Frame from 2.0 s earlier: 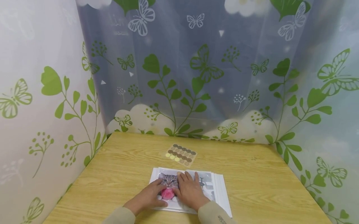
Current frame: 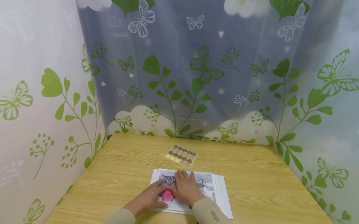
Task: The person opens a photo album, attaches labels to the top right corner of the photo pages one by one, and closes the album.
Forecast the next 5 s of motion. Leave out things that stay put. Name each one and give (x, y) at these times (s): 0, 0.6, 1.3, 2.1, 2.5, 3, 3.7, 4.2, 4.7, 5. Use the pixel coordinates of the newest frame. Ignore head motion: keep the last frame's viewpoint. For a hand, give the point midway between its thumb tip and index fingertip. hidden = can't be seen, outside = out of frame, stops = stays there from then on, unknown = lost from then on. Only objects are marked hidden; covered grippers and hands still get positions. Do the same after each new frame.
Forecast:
left hand: (168, 192) (168, 193) (168, 192) (168, 192) (169, 192) (164, 192) (157, 175) (161, 164) (167, 158) (169, 156)
right hand: (172, 176) (172, 177) (172, 183) (174, 184) (176, 184) (181, 183) (190, 174) (196, 164) stops

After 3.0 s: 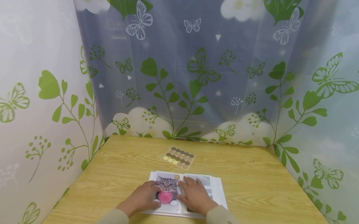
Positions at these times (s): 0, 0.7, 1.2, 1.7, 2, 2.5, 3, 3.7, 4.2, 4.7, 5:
sheet of round stickers: (179, 158) (179, 158) (179, 158) (179, 158) (179, 158) (180, 157) (186, 163) stops
round tan sticker: (180, 164) (180, 164) (180, 164) (180, 164) (180, 164) (181, 163) (189, 170) stops
left hand: (162, 194) (154, 177) (159, 166) (165, 160) (166, 158) (169, 160) (174, 164) stops
right hand: (178, 185) (188, 176) (194, 166) (195, 165) (194, 164) (194, 166) (196, 167) stops

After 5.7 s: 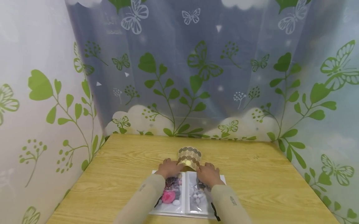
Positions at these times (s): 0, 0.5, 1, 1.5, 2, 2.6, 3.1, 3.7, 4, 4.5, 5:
sheet of round stickers: (189, 157) (189, 158) (192, 156) (196, 155) (194, 153) (195, 153) (194, 153) (193, 157) (193, 157) (189, 161) (191, 155)
left hand: (181, 161) (180, 160) (180, 159) (182, 158) (178, 151) (187, 157) (190, 160) (190, 162) (191, 164) stops
right hand: (197, 165) (197, 165) (196, 161) (205, 153) (208, 152) (210, 154) (209, 155) (202, 161) (196, 165) stops

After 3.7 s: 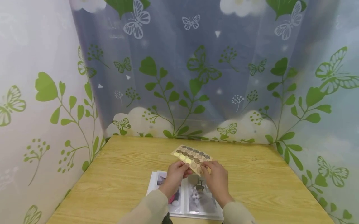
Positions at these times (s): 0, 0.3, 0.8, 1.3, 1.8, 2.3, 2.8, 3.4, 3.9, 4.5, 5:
sheet of round stickers: (192, 158) (192, 158) (188, 162) (191, 156) (188, 156) (186, 159) (187, 158) (189, 160) (182, 163) (145, 167) (130, 174)
round tan sticker: (194, 166) (194, 166) (193, 168) (196, 169) (196, 171) (197, 172) (197, 172) (202, 171) (208, 169) (215, 175) (215, 176)
left hand: (189, 163) (191, 165) (192, 165) (193, 166) (194, 167) (195, 168) (194, 168) (193, 168) (184, 168) (149, 170) (132, 177)
right hand: (201, 162) (195, 166) (193, 167) (195, 167) (195, 167) (197, 168) (198, 168) (203, 167) (210, 166) (216, 170) (216, 172)

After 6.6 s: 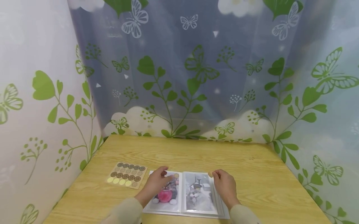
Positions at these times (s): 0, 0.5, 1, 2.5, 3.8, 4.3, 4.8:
round tan sticker: (210, 174) (211, 175) (210, 175) (209, 174) (204, 178) stops
left hand: (172, 169) (184, 180) (191, 185) unknown
right hand: (212, 170) (212, 170) (212, 170) (209, 169) (203, 174) (202, 176) (201, 179)

